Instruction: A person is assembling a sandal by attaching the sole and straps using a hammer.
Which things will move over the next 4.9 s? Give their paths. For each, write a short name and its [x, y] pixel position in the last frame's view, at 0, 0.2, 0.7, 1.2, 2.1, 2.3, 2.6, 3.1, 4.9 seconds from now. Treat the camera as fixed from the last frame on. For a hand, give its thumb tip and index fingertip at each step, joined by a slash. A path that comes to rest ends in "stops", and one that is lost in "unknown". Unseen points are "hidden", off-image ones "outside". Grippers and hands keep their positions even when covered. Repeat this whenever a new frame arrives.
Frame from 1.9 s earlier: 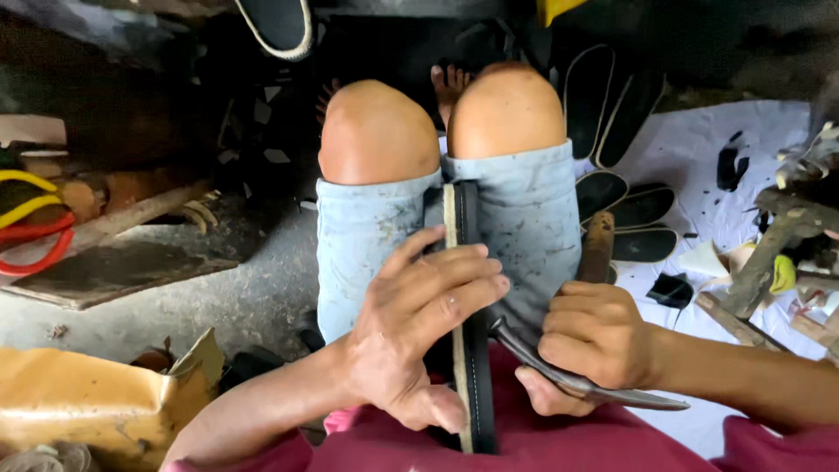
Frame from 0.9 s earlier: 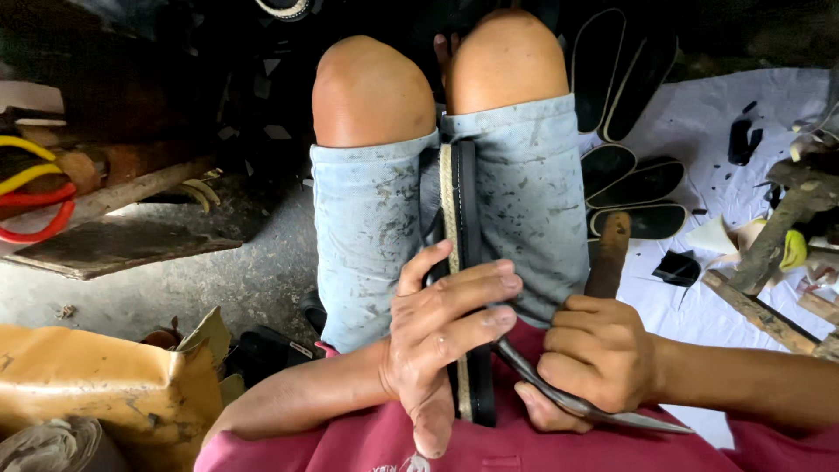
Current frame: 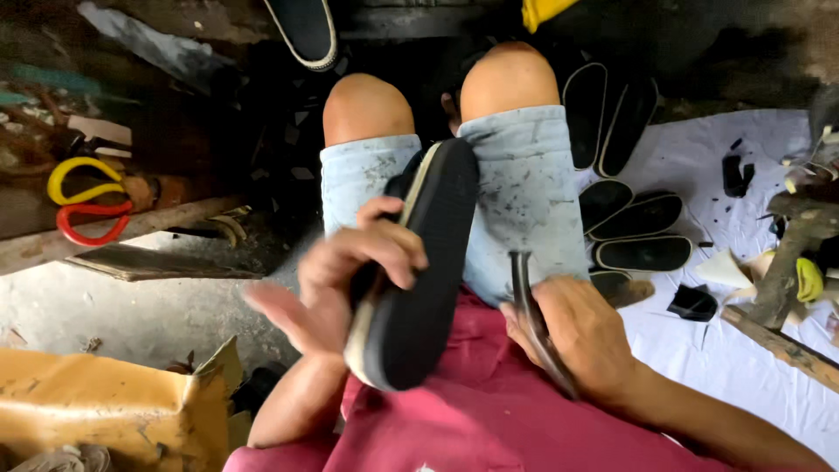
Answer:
black cross-strap sandal: [417, 262] [392, 268] [525, 199] [504, 178] [478, 255] [452, 234] [446, 232] [441, 229] [484, 195]
cobbler's hammer with wooden handle: [557, 315] [526, 301] [526, 301] [526, 301] [526, 301] [542, 317] [649, 292] [644, 276] [614, 239]
left hand: [254, 302]/[404, 280] [199, 215]/[299, 231] [445, 141]/[449, 173] [413, 85]/[442, 118] [509, 307]/[512, 228] [483, 268]/[470, 187] [482, 256]/[464, 186] [480, 248]/[462, 187] [550, 218]/[531, 172]
right hand: [506, 319]/[532, 320] [549, 304]/[534, 254] [626, 150]/[605, 140] [591, 118]/[576, 146] [525, 316]/[575, 256] [559, 330]/[562, 290] [597, 318]/[603, 291] [576, 262]/[580, 267] [611, 263]/[595, 237]

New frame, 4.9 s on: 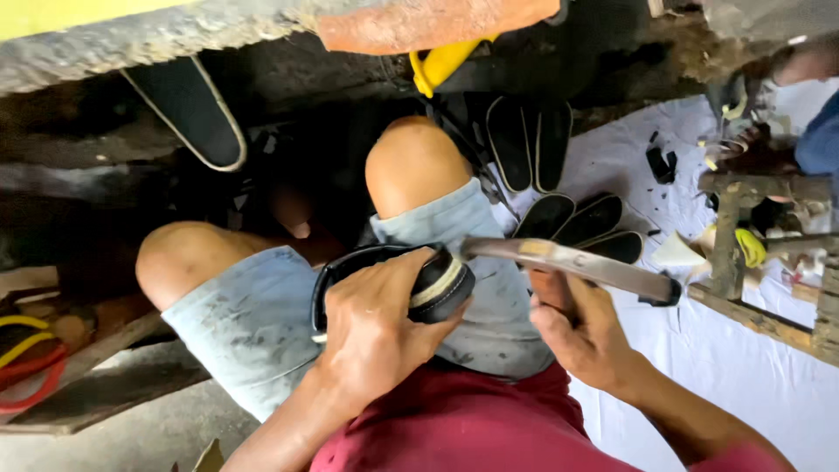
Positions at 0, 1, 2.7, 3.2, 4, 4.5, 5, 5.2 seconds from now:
black cross-strap sandal: [396, 286] [319, 325] [309, 272] [315, 276] [316, 280] [378, 314] [414, 373] [431, 374]
cobbler's hammer with wooden handle: [548, 273] [498, 363] [457, 303] [549, 328] [474, 318] [557, 292] [609, 373] [574, 375]
left hand: [464, 293]/[435, 255] [413, 375]/[344, 340] [327, 331]/[275, 308] [329, 333]/[280, 309] [327, 336]/[269, 309] [402, 387]/[365, 335] [396, 360]/[407, 353] [405, 351]/[423, 345]
right hand: [541, 310]/[524, 283] [480, 403]/[482, 381] [450, 325]/[422, 322] [462, 318]/[440, 331] [411, 351]/[427, 318] [495, 355]/[508, 330] [546, 428]/[534, 394] [525, 427]/[552, 425]

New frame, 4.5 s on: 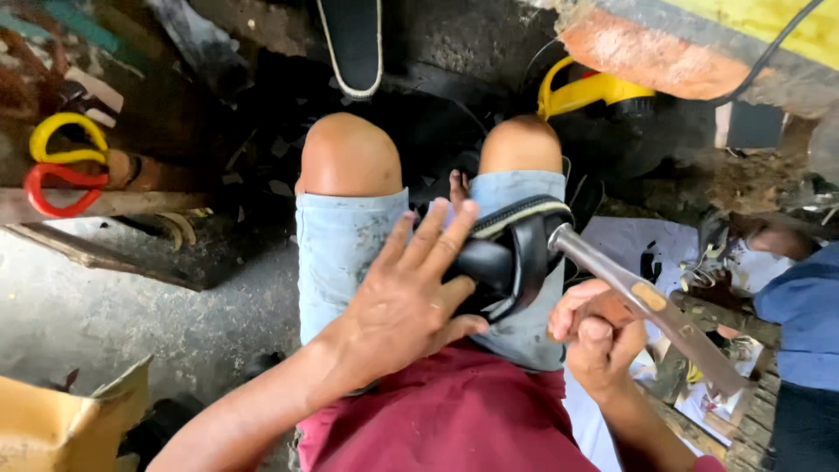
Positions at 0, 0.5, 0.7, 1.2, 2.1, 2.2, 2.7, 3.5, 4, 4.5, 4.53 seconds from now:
black cross-strap sandal: [488, 260] [504, 322] [489, 339] [493, 335] [495, 320] [483, 257] [478, 247] [473, 246] [467, 276] stops
cobbler's hammer with wooden handle: [632, 302] [662, 388] [618, 383] [680, 429] [653, 405] [687, 392] [555, 334] [595, 333] [635, 399] [580, 378] [579, 378]
left hand: [488, 331]/[463, 276] [507, 300]/[490, 307] [483, 307]/[482, 314] [485, 302]/[486, 315] [486, 294]/[476, 306] [485, 278]/[454, 258] [484, 288]/[476, 277] [485, 285]/[470, 272] [480, 302]/[457, 286] [489, 349]/[476, 315] [489, 348]/[476, 315]
right hand: [594, 326]/[580, 320] [623, 400]/[591, 380] [594, 398]/[593, 414] [596, 392]/[589, 397] [597, 373]/[601, 364] [627, 371]/[609, 376] [541, 337]/[551, 331] [540, 323]/[554, 317] [602, 393]/[609, 376] [532, 359]/[575, 377] [529, 359]/[569, 373]

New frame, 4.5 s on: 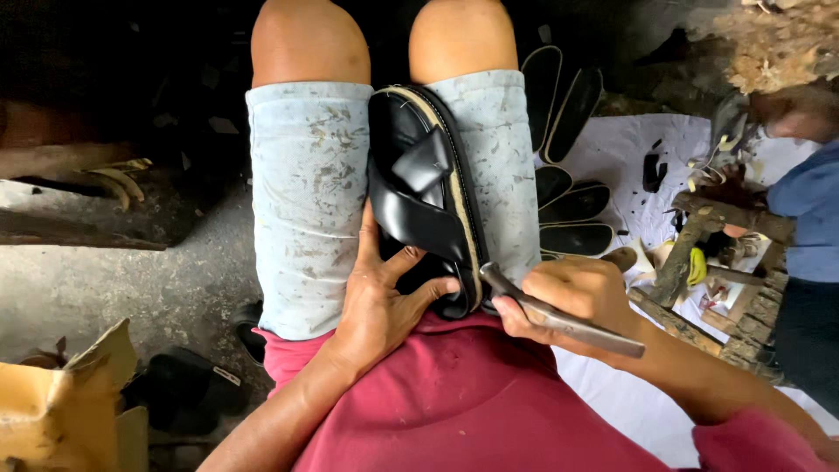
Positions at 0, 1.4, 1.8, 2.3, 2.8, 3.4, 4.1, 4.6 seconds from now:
black cross-strap sandal: [425, 201] [431, 203] [465, 208] [465, 200] [449, 200] [440, 206] [410, 226] [405, 217]
cobbler's hammer with wooden handle: [557, 311] [508, 298] [527, 342] [522, 336] [569, 289] [556, 261] [613, 214] [566, 308]
left hand: [455, 285]/[439, 249] [460, 222]/[427, 204] [463, 222]/[437, 253] [471, 230]/[452, 170] [458, 207]/[457, 158] [443, 207]/[421, 189] [419, 189]/[399, 187] [415, 178]/[374, 181]
right hand: [500, 294]/[546, 306] [459, 276]/[496, 283] [497, 323]/[521, 340] [510, 325]/[523, 347] [511, 271]/[556, 282] [491, 232]/[538, 245] [571, 243]/[561, 217] [515, 295]/[530, 269]

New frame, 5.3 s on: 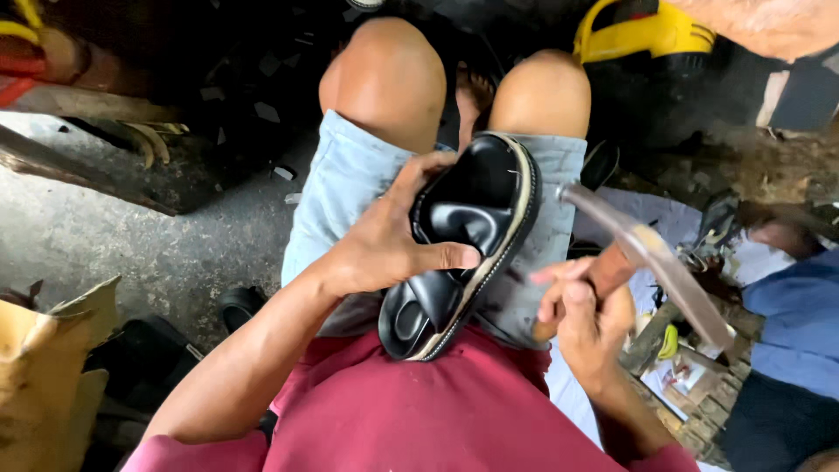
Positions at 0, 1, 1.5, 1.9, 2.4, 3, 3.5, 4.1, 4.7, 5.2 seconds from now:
black cross-strap sandal: [459, 246] [317, 307] [322, 300] [417, 266] [478, 267] [498, 245] [520, 203] [525, 201] [547, 206] [543, 220]
cobbler's hammer with wooden handle: [629, 256] [372, 208] [390, 192] [596, 284] [609, 338] [618, 223] [609, 316] [623, 257] [649, 243] [684, 414]
left hand: [474, 261]/[457, 169] [312, 315]/[261, 301] [315, 308]/[261, 288] [411, 255]/[378, 258] [502, 229]/[473, 230] [531, 277]/[525, 204] [536, 245]/[557, 194] [528, 245]/[547, 194] [551, 246]/[573, 200] [548, 286]/[564, 225]
right hand: [571, 285]/[564, 282] [357, 289]/[373, 259] [364, 269]/[388, 247] [518, 326]/[512, 299] [580, 334]/[601, 306] [599, 264]/[599, 248] [589, 313]/[609, 306] [587, 260]/[604, 245] [627, 266]/[619, 240] [631, 372]/[655, 357]

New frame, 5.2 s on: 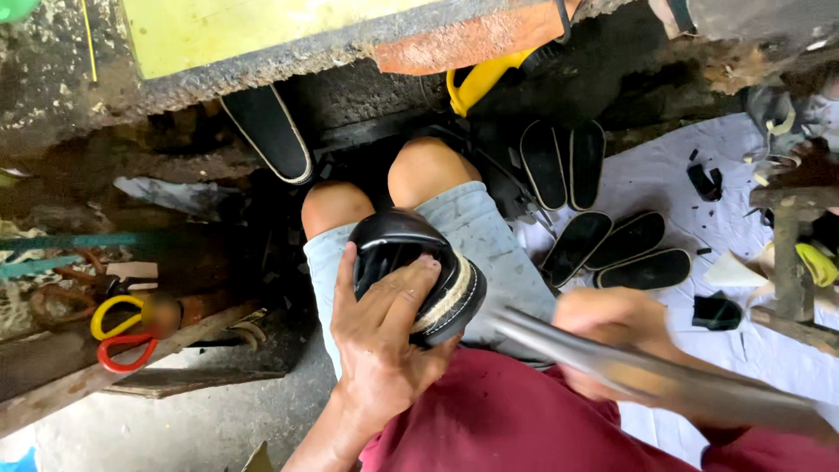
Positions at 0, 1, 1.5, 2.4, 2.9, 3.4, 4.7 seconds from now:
black cross-strap sandal: [416, 275] [363, 305] [376, 265] [375, 264] [386, 265] [387, 260] [439, 301]
cobbler's hammer with wooden handle: [623, 370] [485, 336] [494, 300] [451, 296] [576, 319] [468, 287] [568, 230]
left hand: [453, 317]/[432, 270] [420, 343]/[383, 311] [394, 328]/[348, 303] [392, 315]/[353, 297] [397, 319]/[356, 303] [394, 317]/[354, 303] [484, 331]/[484, 317]
right hand: [560, 353]/[574, 329] [485, 349]/[485, 331] [477, 333]/[509, 330] [439, 327]/[447, 316] [478, 329]/[478, 308] [464, 313]/[474, 305] [542, 263]/[547, 282]

